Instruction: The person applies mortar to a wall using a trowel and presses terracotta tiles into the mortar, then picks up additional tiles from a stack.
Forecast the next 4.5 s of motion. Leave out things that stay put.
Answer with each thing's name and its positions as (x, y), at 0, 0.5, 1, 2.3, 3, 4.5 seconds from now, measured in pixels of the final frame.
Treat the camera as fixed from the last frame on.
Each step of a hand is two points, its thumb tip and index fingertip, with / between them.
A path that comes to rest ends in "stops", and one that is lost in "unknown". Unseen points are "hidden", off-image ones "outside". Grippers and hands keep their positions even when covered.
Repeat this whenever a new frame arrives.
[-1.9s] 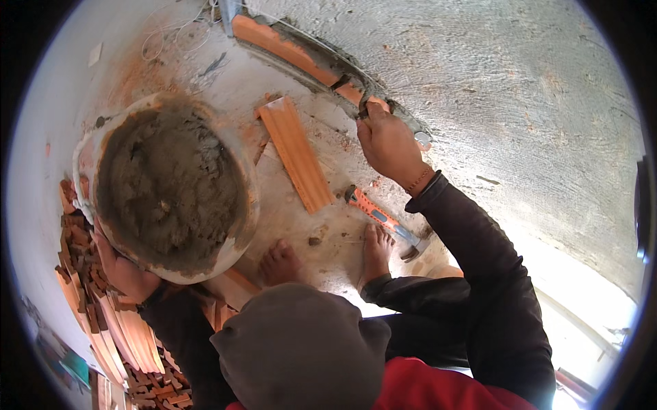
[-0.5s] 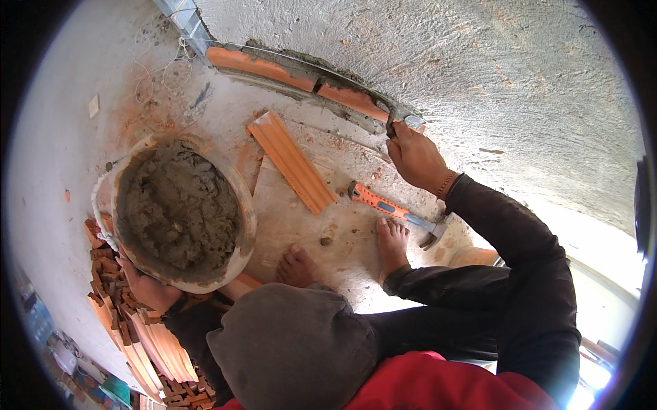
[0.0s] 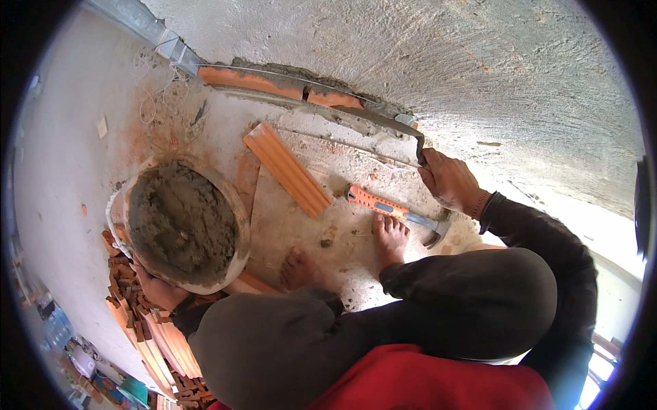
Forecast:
steel trowel with wooden handle: (395, 125) (393, 118) (391, 114) (351, 118) (217, 220) (389, 152)
white bucket of mortar: (183, 223) (177, 227) (175, 228) (170, 227) (184, 223) (188, 223)
left hand: (136, 266)/(139, 244) (135, 269)/(137, 248) (131, 270)/(133, 249) (357, 211)/(365, 204) (134, 262)/(139, 241) (136, 265)/(139, 249)
right hand: (422, 171)/(427, 160) (410, 159)/(414, 149) (409, 154)/(412, 142) (381, 158)/(384, 146) (277, 233)/(298, 227) (417, 188)/(416, 180)

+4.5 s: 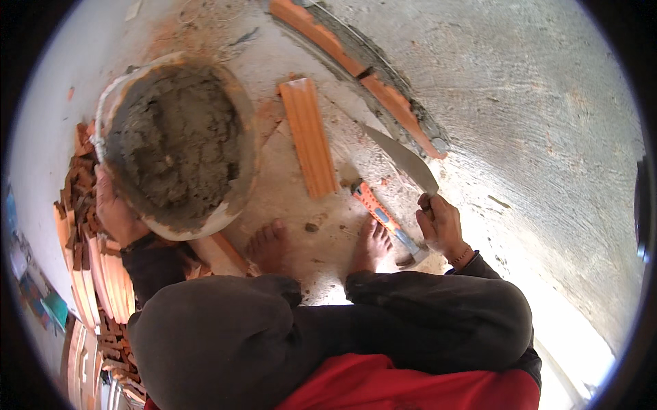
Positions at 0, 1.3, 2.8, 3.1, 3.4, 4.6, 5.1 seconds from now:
steel trowel with wooden handle: (413, 167) (437, 142) (432, 125) (432, 129) (434, 125) (432, 122) (393, 73)
right hand: (423, 212)/(426, 205) (430, 185)/(439, 188) (427, 168)/(435, 173) (425, 170)/(433, 174) (424, 166)/(433, 170) (425, 162)/(432, 166) (386, 115)/(397, 116)

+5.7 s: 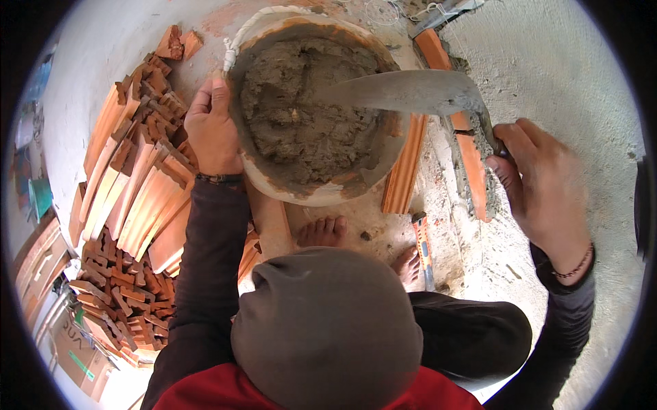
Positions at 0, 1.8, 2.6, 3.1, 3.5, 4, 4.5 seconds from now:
steel trowel with wooden handle: (436, 93) (355, 149) (457, 101) (467, 98) (465, 85) (466, 92) (466, 91)
right hand: (494, 159)/(506, 141) (428, 155)/(437, 147) (475, 137)/(474, 148) (456, 155)/(463, 141) (454, 131)/(464, 114) stops

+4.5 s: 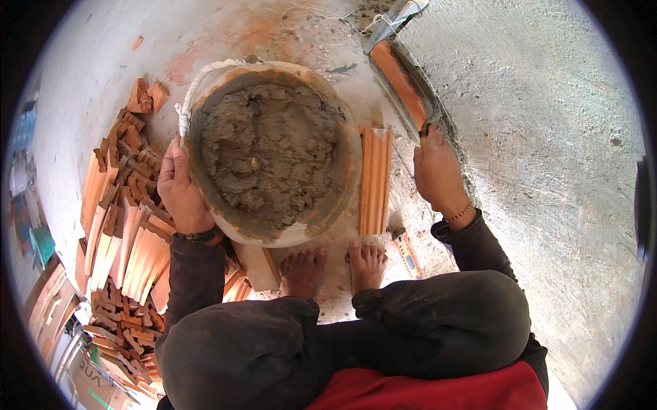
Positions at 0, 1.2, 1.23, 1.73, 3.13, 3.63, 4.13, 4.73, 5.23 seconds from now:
steel trowel with wooden handle: (427, 98) (426, 92) (428, 91) (426, 94) (430, 97) (411, 92) (432, 99) (424, 96) (426, 101)
white bucket of mortar: (271, 154) (270, 154) (270, 153) (271, 153) (267, 153) (252, 156) (276, 151) (274, 152) (261, 151)
left hand: (173, 147)/(182, 135) (173, 148)/(181, 135) (173, 148)/(181, 135) (175, 148)/(185, 135) (173, 149)/(179, 135) (171, 149)/(184, 139) (186, 143)/(193, 135) (177, 147)/(185, 133) (172, 148)/(181, 132)

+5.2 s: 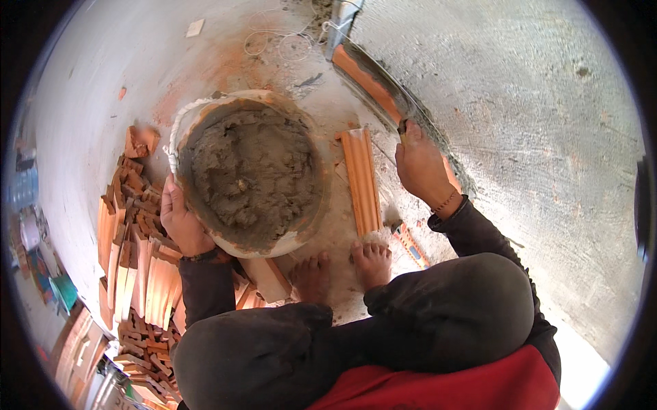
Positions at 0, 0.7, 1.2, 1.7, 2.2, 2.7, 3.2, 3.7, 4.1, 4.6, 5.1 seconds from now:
steel trowel with wooden handle: (395, 92) (414, 128) (415, 132) (428, 131) (435, 137) (438, 141) (426, 142) (448, 153) (445, 140) (288, 204) (361, 240)
white bucket of mortar: (250, 173) (238, 174) (237, 174) (240, 175) (244, 176) (247, 174) (251, 174) (249, 173) (254, 173) (251, 170) (240, 166)
left hand: (170, 184)/(176, 169) (164, 186)/(172, 171) (168, 188)/(172, 173) (174, 191)/(172, 174) (170, 189)/(171, 172) (166, 186)/(174, 170) (167, 184)/(176, 168) (167, 184)/(176, 169) (170, 183)/(177, 169) (174, 182)/(177, 167) (186, 182)/(176, 168)
right hand: (402, 147)/(408, 125) (421, 188)/(427, 173) (424, 188)/(429, 173) (431, 188)/(437, 171) (436, 190)/(444, 174) (439, 197)/(446, 179) (434, 205)/(440, 190) (449, 206)/(458, 192) (443, 205)/(451, 187) (363, 264)/(354, 240) (403, 316)/(402, 289)

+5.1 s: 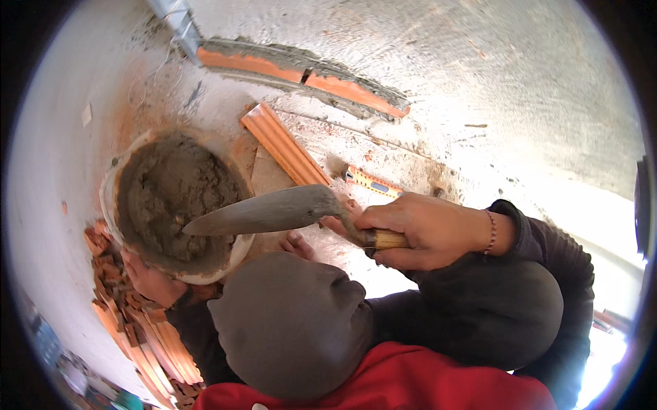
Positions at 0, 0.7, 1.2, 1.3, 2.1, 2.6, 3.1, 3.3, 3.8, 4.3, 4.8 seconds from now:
steel trowel with wooden handle: (293, 208) (352, 142) (390, 148) (395, 148) (403, 141) (394, 144) (397, 139) (401, 147) (250, 196) (385, 124) (396, 112)
white bucket of mortar: (178, 205) (163, 213) (151, 223) (149, 224) (147, 225) (150, 223) (151, 222) (151, 223) (166, 212) (165, 214) (175, 210)
left hand: (143, 248)/(131, 240) (126, 251)/(118, 242) (113, 261)/(116, 254) (110, 262)/(115, 256) (109, 263)/(112, 253) (109, 261)/(118, 252) (111, 261)/(117, 249) (112, 262)/(116, 250) (118, 257)/(120, 245) (120, 259)/(118, 249) (123, 252)/(110, 245)
right hand: (381, 261)/(365, 234) (376, 167)/(372, 177) (416, 165)/(415, 176) (423, 167)/(423, 177) (436, 163)/(437, 160) (427, 166)/(430, 165) (430, 164)/(433, 163) (437, 174)/(437, 170) (339, 183)/(313, 171) (418, 167)/(410, 150) (426, 155)/(421, 140)

